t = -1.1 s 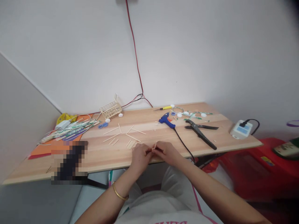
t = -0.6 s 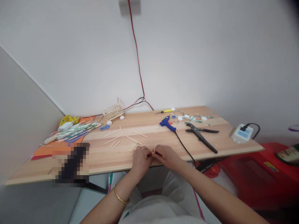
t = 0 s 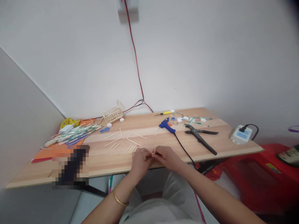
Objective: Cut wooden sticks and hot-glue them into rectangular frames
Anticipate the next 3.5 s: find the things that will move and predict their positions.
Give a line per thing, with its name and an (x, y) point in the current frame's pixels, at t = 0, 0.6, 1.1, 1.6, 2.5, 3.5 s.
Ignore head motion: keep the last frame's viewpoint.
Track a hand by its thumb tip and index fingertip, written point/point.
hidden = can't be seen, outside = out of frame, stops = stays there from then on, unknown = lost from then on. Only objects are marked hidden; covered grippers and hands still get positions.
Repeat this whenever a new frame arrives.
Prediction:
black cutting pliers: (199, 136) (199, 136) (197, 133) (166, 149) (162, 152) (168, 147)
thin wooden stick: (154, 151) (158, 144) (148, 140) (152, 138) (156, 141) (163, 138)
left hand: (152, 157)/(153, 160) (156, 154)/(154, 162) (146, 146)/(149, 152) (145, 146)/(150, 144) (146, 147)/(150, 144) (154, 141)/(154, 143)
right hand: (153, 155)/(155, 158) (165, 153)/(164, 143) (198, 139)/(198, 129) (171, 161)/(165, 144) (165, 162)/(163, 153) (163, 144)/(171, 156)

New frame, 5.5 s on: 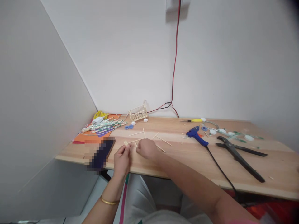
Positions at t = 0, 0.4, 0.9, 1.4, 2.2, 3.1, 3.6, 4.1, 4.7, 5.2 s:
thin wooden stick: hidden hidden hidden (179, 148) (179, 156) (176, 156) (177, 157) hidden hidden hidden
short wooden stick piece: (126, 144) (155, 146) (160, 149) (148, 145) stops
left hand: (130, 145)/(132, 147) (160, 150)/(160, 153) (161, 150)/(161, 155) (147, 146)/(145, 149) (176, 163)/(180, 164) (176, 160)/(177, 162) (176, 160)/(178, 161) (175, 161)/(177, 158) (176, 163)/(177, 157) (176, 164)/(178, 159)
right hand: (138, 148)/(140, 149) (159, 150)/(160, 149) (176, 147)/(180, 152) (180, 151)/(180, 154) (182, 163)/(181, 163) (179, 163)/(177, 163) (180, 159)/(181, 161) (179, 160)/(179, 162) (180, 162)/(180, 164) (180, 163)/(179, 164)

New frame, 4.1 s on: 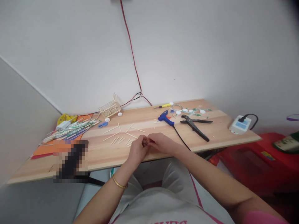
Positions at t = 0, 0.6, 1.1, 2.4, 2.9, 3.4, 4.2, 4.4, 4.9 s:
black cutting pliers: (194, 126) (194, 126) (194, 126) (194, 126) (194, 124) (175, 139) (161, 145) stops
left hand: (147, 146)/(148, 143) (148, 147)/(148, 142) (148, 148)/(149, 144) (154, 145)/(157, 148) (150, 142)/(152, 148) (147, 141)/(150, 140) stops
right hand: (149, 144)/(150, 145) (150, 145)/(151, 147) (151, 146)/(151, 147) (153, 143)/(154, 145) (188, 129)/(193, 117) (181, 147)/(174, 131) (168, 156)/(161, 142) (165, 156)/(160, 143) (165, 156)/(160, 147)

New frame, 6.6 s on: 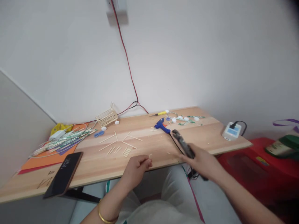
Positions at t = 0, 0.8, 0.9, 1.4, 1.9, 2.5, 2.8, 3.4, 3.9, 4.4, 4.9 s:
black cutting pliers: (185, 147) (184, 132) (184, 130) (188, 133) stops
left hand: (150, 160)/(151, 168) (111, 150)/(112, 152) (114, 150)/(115, 150) (125, 156)/(120, 147) (119, 157)/(117, 150) (118, 156)/(115, 148) (117, 157)/(116, 152) (114, 157)/(113, 151) (108, 157)/(110, 148) (110, 152)/(115, 147) (112, 154)/(116, 149)

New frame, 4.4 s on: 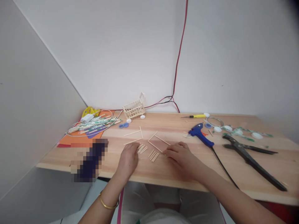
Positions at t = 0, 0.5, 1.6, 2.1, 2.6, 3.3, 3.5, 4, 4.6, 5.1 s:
bunch of short wooden sticks: (154, 156) (149, 156) (148, 152) stops
clear and green chopstick wrapper: hidden hidden hidden hidden (101, 108) (193, 162) (191, 154) (198, 164) (255, 130) (231, 136)
wooden chopstick: hidden hidden hidden hidden hidden hidden hidden outside outside (236, 166)
wooden chopstick: hidden hidden hidden hidden hidden hidden hidden outside outside (248, 170)
left hand: (136, 150)/(141, 145) (138, 153)/(143, 148) (102, 129)/(101, 133) unknown
right hand: (170, 156)/(163, 156) (154, 156)/(152, 157) (228, 170)/(219, 164) unknown

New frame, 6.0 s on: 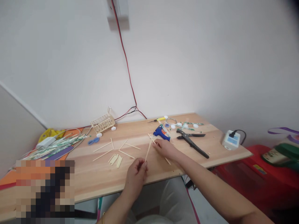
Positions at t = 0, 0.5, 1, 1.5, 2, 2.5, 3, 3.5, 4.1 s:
wooden chopstick: (148, 151) (139, 159) (136, 169) (109, 176) (106, 176) (118, 166) (131, 153) (140, 161) (144, 164)
wooden chopstick: (159, 149) (163, 139) (163, 140) stops
short wooden stick piece: hidden hidden hidden (120, 165) (123, 169) (155, 150) (138, 168) (142, 167) (144, 172)
left hand: (148, 162)/(147, 168) (141, 161)/(142, 161) (136, 170)/(139, 168) (110, 179)/(114, 177) (108, 179)/(111, 178) (121, 170)/(121, 169) (135, 162)/(135, 158) (142, 170)/(145, 171) (143, 175)/(147, 175)
right hand: (154, 144)/(157, 148) (160, 139)/(162, 141) (159, 140)/(160, 139) (121, 163)/(123, 164) (126, 166)/(127, 165) (157, 155)/(157, 156) (138, 169)/(135, 170) (144, 172)/(143, 175) (144, 175)/(145, 179)

